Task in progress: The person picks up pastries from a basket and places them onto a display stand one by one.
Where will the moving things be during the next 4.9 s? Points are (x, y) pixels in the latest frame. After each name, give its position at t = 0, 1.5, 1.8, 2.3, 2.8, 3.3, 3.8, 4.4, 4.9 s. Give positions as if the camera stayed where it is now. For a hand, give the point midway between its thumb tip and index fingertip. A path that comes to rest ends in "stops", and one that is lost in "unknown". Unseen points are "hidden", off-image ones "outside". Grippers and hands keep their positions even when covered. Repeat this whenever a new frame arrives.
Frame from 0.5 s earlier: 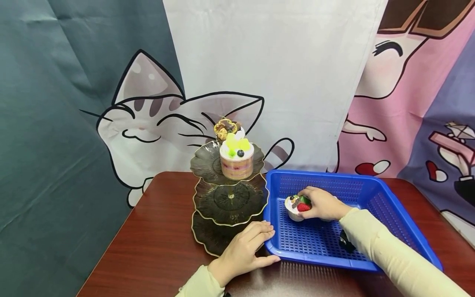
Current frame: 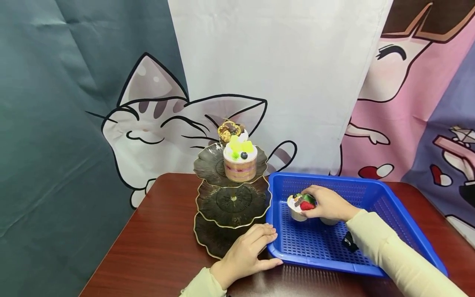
pink-frosted strawberry cupcake: (300, 208) (297, 196) (293, 193) (285, 192) (271, 193) (261, 196) (248, 202) (235, 204) (229, 205)
right hand: (302, 206) (300, 194) (296, 192) (288, 189) (274, 190) (264, 194) (249, 200) (237, 203) (231, 203)

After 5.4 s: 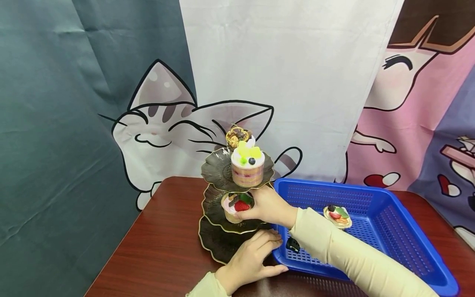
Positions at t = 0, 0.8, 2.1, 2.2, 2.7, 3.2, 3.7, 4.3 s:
right hand: (236, 203) (236, 202) (239, 203) (240, 203) (244, 207) (246, 205) (251, 200) (259, 200)

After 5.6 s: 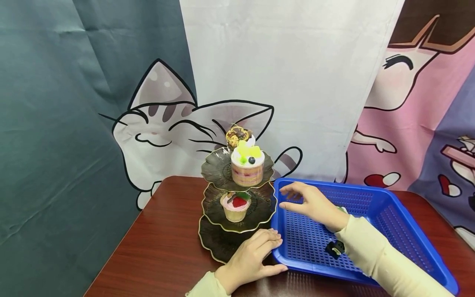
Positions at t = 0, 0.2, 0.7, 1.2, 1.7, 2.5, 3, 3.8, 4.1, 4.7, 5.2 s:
right hand: (280, 199) (285, 200) (300, 201) (311, 203) (320, 204) (332, 209) (334, 213) (333, 219) stops

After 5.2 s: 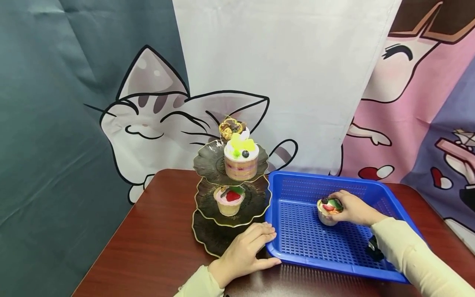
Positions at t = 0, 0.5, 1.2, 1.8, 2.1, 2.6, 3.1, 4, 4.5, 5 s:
cream cupcake with mixed fruit: (329, 211) (327, 210) (325, 211) (322, 210) (321, 210) (315, 210) (309, 208) (295, 200) (283, 193) (270, 189)
right hand: (328, 211) (327, 209) (324, 209) (321, 208) (320, 208) (314, 207) (306, 206) (293, 197) (282, 189) (269, 185)

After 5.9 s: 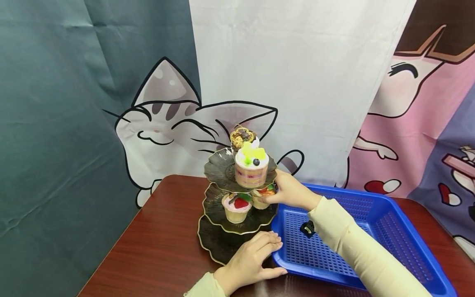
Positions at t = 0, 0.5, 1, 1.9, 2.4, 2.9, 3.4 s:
right hand: (259, 188) (255, 191) (255, 189) (256, 189) (258, 188) (264, 190) (268, 192)

